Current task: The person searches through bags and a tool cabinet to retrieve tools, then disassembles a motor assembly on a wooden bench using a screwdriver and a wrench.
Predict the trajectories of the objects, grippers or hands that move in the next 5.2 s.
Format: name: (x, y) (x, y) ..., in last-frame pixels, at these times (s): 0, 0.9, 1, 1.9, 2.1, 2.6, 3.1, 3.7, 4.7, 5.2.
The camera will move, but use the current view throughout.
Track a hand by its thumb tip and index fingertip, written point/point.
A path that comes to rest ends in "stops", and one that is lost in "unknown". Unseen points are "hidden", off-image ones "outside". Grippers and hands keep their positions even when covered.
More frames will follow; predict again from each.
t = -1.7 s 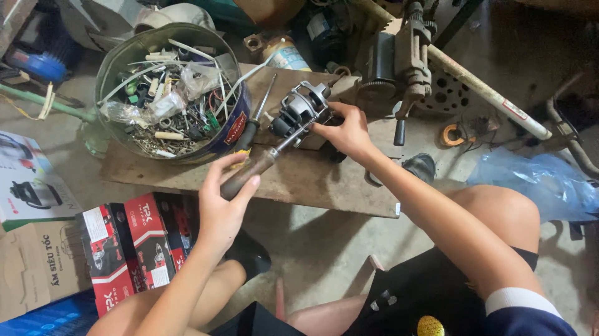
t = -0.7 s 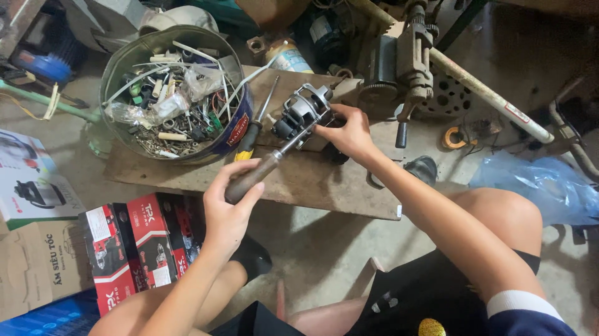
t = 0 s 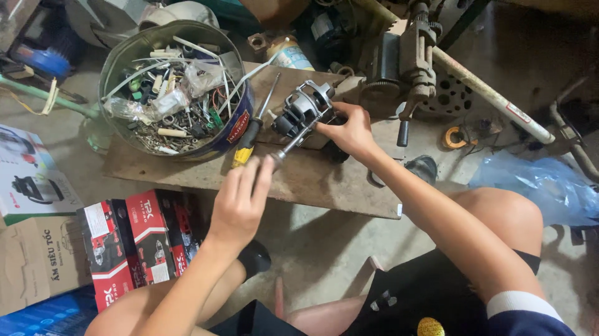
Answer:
wooden-handled screwdriver: (275, 159) (278, 162) (273, 159) (277, 151) (280, 155) (274, 147) (278, 152) (284, 158) (275, 141) (270, 146)
left hand: (259, 183)/(263, 156) (271, 180)/(271, 158) (262, 174)/(266, 156) (267, 176)/(268, 155) (260, 173)/(262, 153) (237, 151)/(253, 158) (253, 177)/(269, 155) (267, 165)/(281, 182) (258, 149)/(252, 146) (253, 159)/(259, 153)

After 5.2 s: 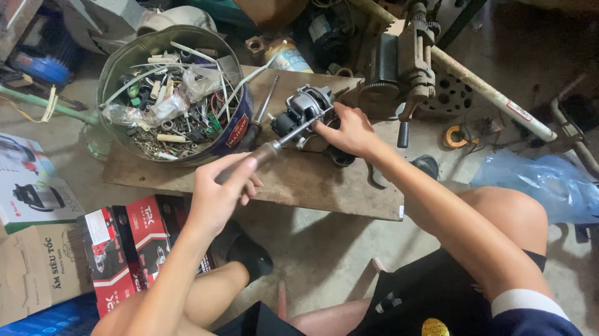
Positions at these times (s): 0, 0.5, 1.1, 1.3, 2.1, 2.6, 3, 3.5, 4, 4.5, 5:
wooden-handled screwdriver: (270, 150) (282, 156) (276, 151) (279, 153) (274, 147) (277, 157) (278, 149) (277, 154) (286, 156) (284, 157) (296, 169)
left hand: (252, 164)/(259, 157) (259, 176)/(265, 155) (247, 157)/(253, 164) (265, 179)/(262, 159) (245, 153)/(253, 163) (261, 183)/(268, 157) (262, 165)/(249, 152) (254, 162)/(265, 173) (257, 190)/(271, 164) (259, 161)/(267, 171) (282, 192)/(282, 170)
right hand: (316, 124)/(332, 117) (323, 128)/(333, 120) (323, 128)/(334, 121) (325, 129)/(332, 122) (320, 127)/(331, 122) (321, 133)/(330, 121) (321, 132)/(330, 120) (323, 132)/(331, 122) stops

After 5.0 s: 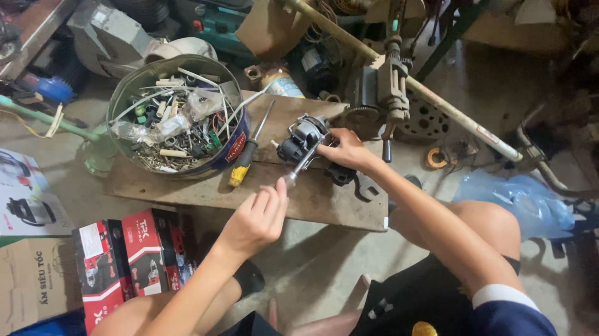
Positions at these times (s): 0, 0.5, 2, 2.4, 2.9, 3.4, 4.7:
wooden-handled screwdriver: (290, 180) (280, 173) (277, 171) (284, 172) (282, 166) (280, 173) (282, 174)
left hand: (277, 202)/(277, 181) (271, 180)/(266, 184) (264, 180)/(269, 182) (259, 196)/(278, 171) (266, 176)/(262, 173) (269, 185)/(271, 179) (273, 185)/(273, 184)

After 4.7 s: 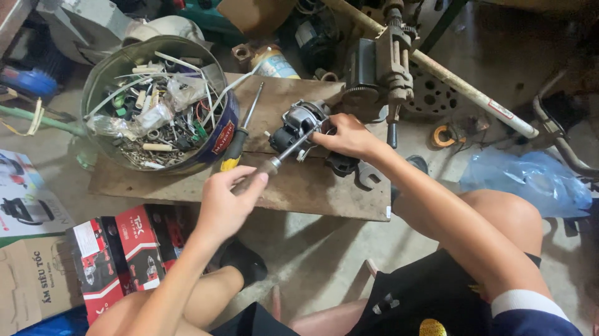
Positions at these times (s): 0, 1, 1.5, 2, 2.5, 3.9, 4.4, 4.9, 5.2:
wooden-handled screwdriver: (272, 164) (264, 152) (272, 162) (258, 150) (260, 147) hidden hidden hidden hidden
silver and black motor assembly: (299, 126) (294, 118) (297, 122) (302, 125) (301, 129) (304, 125) (312, 133) (321, 137) (318, 140)
left hand: (263, 177)/(264, 176) (245, 155)/(248, 160) (259, 182)/(259, 158) (244, 170)/(239, 145) (260, 157)/(251, 152) (308, 162)/(274, 110) (316, 166)/(327, 143) (306, 156)/(296, 118) (299, 161)/(290, 119)
right hand: (315, 138)/(324, 135) (309, 130)/(321, 128) (312, 133)/(325, 128) (315, 135)/(324, 129) (315, 142)/(324, 130) (341, 116)/(314, 118) (334, 105)/(314, 117) (331, 122)/(323, 114) (324, 129)/(317, 116)

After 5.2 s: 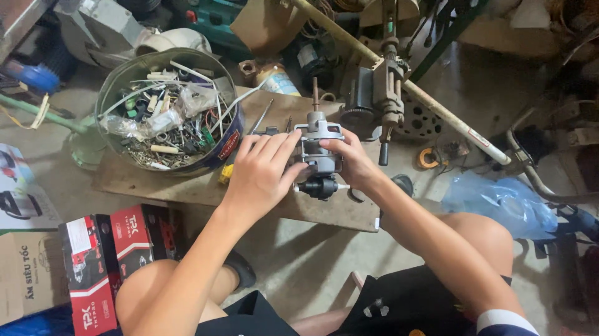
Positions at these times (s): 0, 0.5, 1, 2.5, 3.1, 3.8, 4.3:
wooden-handled screwdriver: hidden (288, 134) (288, 134) (288, 134) (275, 161) (254, 146) (254, 146)
silver and black motor assembly: (319, 152) (317, 153) (310, 158) (325, 175) (336, 185) (299, 165) (304, 164)
left hand: (303, 169)/(298, 132) (318, 179)/(296, 133) (324, 172)/(300, 133) (263, 162)/(247, 153) (280, 180)/(262, 173) (291, 202)/(271, 143) (300, 199)/(276, 157)
right hand: (324, 143)/(318, 131) (341, 119)/(314, 128) (324, 130)/(308, 137) (324, 149)/(324, 151) (330, 162)/(330, 164) (302, 134)/(293, 141) (309, 130)/(300, 138)

